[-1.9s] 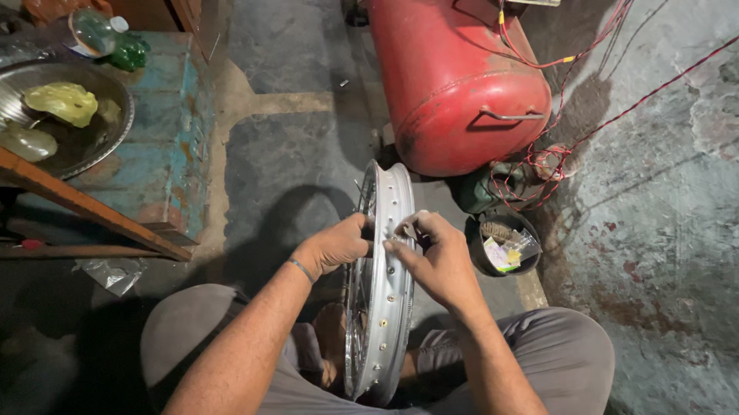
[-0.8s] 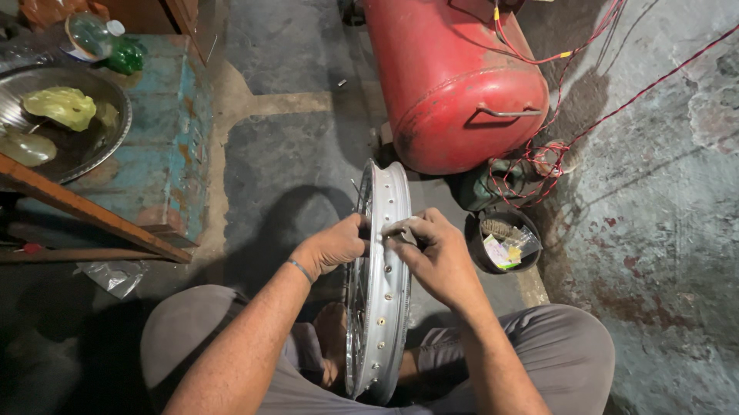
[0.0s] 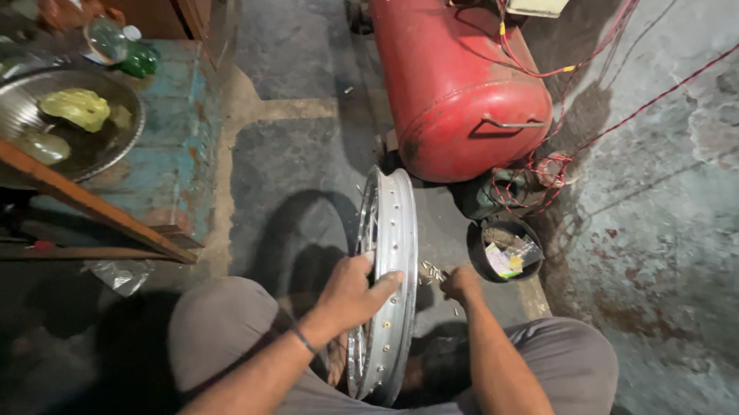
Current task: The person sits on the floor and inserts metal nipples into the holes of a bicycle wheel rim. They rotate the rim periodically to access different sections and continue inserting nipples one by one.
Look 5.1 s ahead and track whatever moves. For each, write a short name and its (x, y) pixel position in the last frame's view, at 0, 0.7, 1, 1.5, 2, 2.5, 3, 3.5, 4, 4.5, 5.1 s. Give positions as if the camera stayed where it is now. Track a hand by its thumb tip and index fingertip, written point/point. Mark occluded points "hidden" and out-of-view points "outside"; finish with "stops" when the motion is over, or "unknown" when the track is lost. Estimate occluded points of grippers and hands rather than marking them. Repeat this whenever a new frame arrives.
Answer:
silver spoked wheel rim: (387, 288) (387, 290) (384, 295) (355, 310) (350, 300) (364, 292) (371, 291) stops
small flat metal spoke key: hidden hidden hidden hidden hidden hidden (413, 230) (416, 243) (420, 258) (423, 260) hidden
left hand: (397, 273)/(390, 264) (397, 265)/(388, 269) (394, 262)/(385, 267) (360, 266)/(359, 277) (354, 258)/(355, 270) (372, 255)/(364, 271) (377, 254)/(361, 269) (376, 254)/(366, 268) (378, 253)/(374, 257) (381, 255)/(375, 263) (381, 257)/(370, 263)
right hand: (441, 283)/(445, 284) (421, 333)/(415, 318) (400, 388)/(394, 377) (382, 354)/(379, 345) (400, 244)/(381, 256) (394, 284)/(384, 280) (404, 238)/(400, 237) (394, 287)/(399, 295) (404, 271)/(410, 273) (409, 271)/(416, 276) (402, 286)/(402, 284)

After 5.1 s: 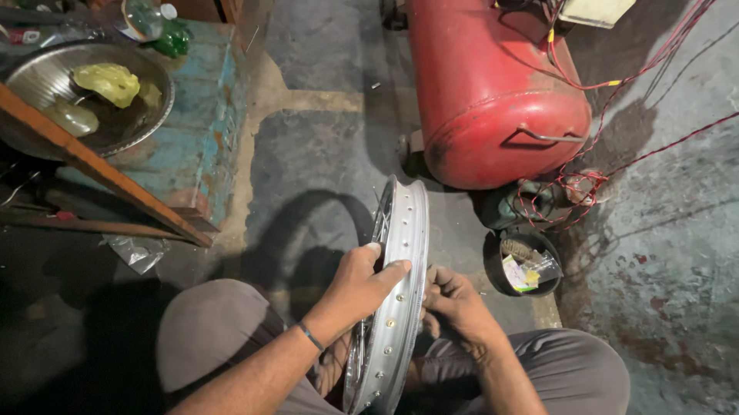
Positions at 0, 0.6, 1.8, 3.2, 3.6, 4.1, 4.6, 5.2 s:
silver spoked wheel rim: (394, 297) (393, 297) (393, 297) (395, 294) (393, 296) (393, 299) (393, 302) (390, 314)
small flat metal spoke key: hidden hidden (436, 230) (447, 254) (449, 254) (453, 254) hidden hidden
left hand: (404, 263)/(391, 268) (406, 262)/(401, 268) (406, 262)/(410, 262) (403, 263)/(403, 267) (404, 262)/(402, 265) (404, 260)/(402, 259) (399, 259)/(390, 262) (391, 232)/(388, 223)
right hand: (421, 294)/(421, 292) (433, 264)/(431, 262) (427, 235)/(425, 236) (429, 266)/(439, 269) (419, 306)/(425, 299) (448, 245)/(428, 252) (455, 280)/(441, 287) (382, 387)/(380, 378)

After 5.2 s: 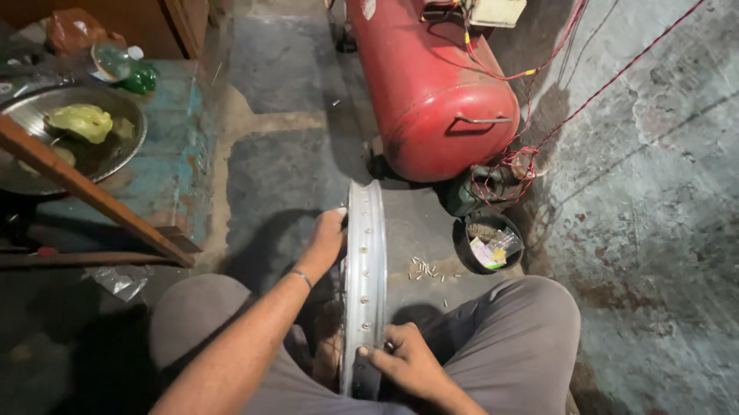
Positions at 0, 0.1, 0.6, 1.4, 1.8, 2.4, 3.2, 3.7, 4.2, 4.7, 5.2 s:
silver spoked wheel rim: (365, 290) (362, 287) (367, 280) (366, 273) (368, 281) stops
left hand: (358, 219)/(355, 213) (344, 206)/(349, 217) (344, 200)/(364, 209) (355, 208)/(357, 214) (354, 204)/(355, 208) (348, 200)/(347, 207) (358, 219)/(357, 209) (360, 212)/(353, 203) (347, 194)/(350, 206) (355, 212)/(353, 214) (347, 203)/(352, 210)
right hand: (364, 352)/(363, 347) (363, 347)/(358, 340) (388, 278)/(403, 282) (377, 205)/(382, 198) (379, 206)/(381, 202) (390, 195)/(391, 194) (380, 202)/(380, 198) (378, 201)/(378, 200) (376, 203)/(377, 204) (375, 204)/(375, 205) (375, 203)/(376, 198)

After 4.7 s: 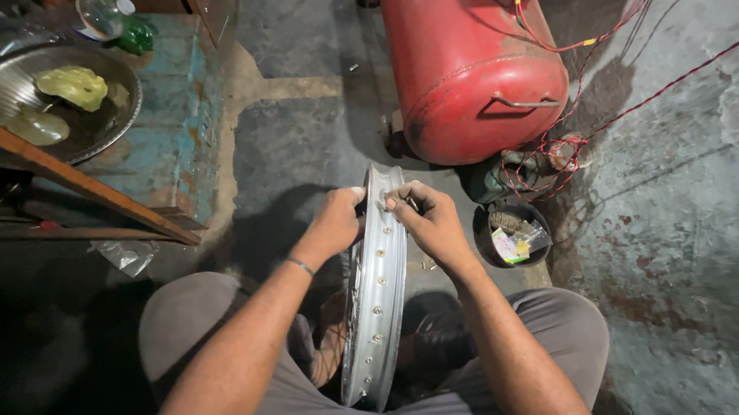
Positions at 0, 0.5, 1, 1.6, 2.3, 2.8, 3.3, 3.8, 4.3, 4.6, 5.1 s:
silver spoked wheel rim: (378, 286) (378, 287) (378, 286) (378, 283) (379, 283) (380, 267) (383, 275) (381, 284) (384, 280) stops
left hand: (368, 207)/(365, 207) (359, 195)/(365, 201) (363, 192)/(365, 204) (373, 212)/(372, 209) (372, 217)/(378, 217) (346, 182)/(338, 173) (390, 218)/(392, 221) (391, 217)/(391, 232) (392, 218)/(390, 227) (393, 220)/(399, 222) (393, 218)/(397, 226)
right hand: (391, 203)/(391, 204) (391, 203)/(392, 196) (384, 208)/(394, 206) (383, 213)/(392, 208) (410, 197)/(413, 184) (440, 243)/(449, 239) (440, 229)/(448, 232) (431, 199)/(416, 208) (405, 266)/(397, 261) (427, 207)/(422, 202) (403, 266)/(403, 258)

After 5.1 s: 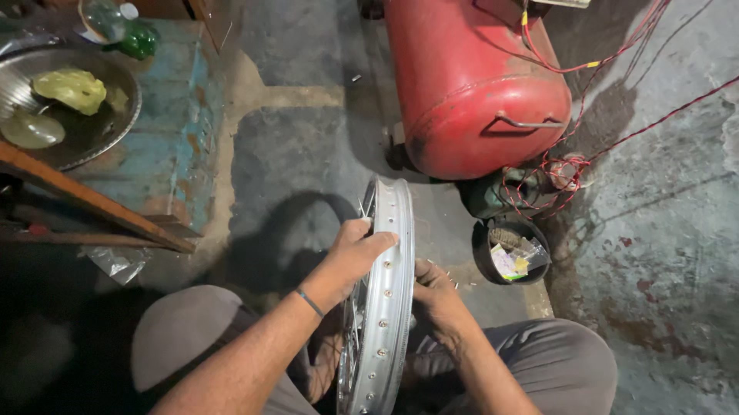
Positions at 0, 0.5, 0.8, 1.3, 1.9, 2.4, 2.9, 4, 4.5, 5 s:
silver spoked wheel rim: (382, 296) (395, 277) (396, 262) (379, 283) (380, 284) (380, 287) (380, 287) (381, 293) stops
small flat metal spoke key: hidden hidden hidden (453, 231) (441, 233) stops
left hand: (394, 236)/(398, 244) (400, 236)/(386, 241) (398, 231)/(398, 236) (376, 243)/(383, 241) (379, 238)/(379, 239) (366, 220)/(365, 228) (375, 238)/(378, 235) (376, 235)/(374, 235) (370, 225)/(371, 230) (374, 233)/(377, 235)
right hand: (403, 285)/(403, 277) (415, 265)/(417, 271) (433, 238)/(425, 240) (445, 233)/(441, 232) (427, 237)/(424, 244) stops

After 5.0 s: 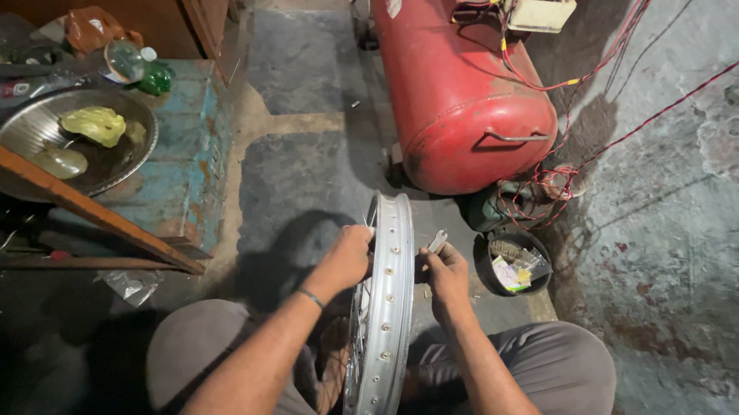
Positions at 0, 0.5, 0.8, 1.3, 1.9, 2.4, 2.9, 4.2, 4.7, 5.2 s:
small flat metal spoke key: (436, 242) (434, 242) (445, 245) (404, 242) (406, 247) stops
left hand: (375, 246)/(378, 247) (375, 246)/(373, 248) (378, 243)/(379, 242) (378, 248)/(378, 248) (383, 260)/(384, 252) stops
right hand: (424, 249)/(423, 255) (424, 249)/(422, 253) (424, 244)/(427, 238) (392, 255)/(397, 244) stops

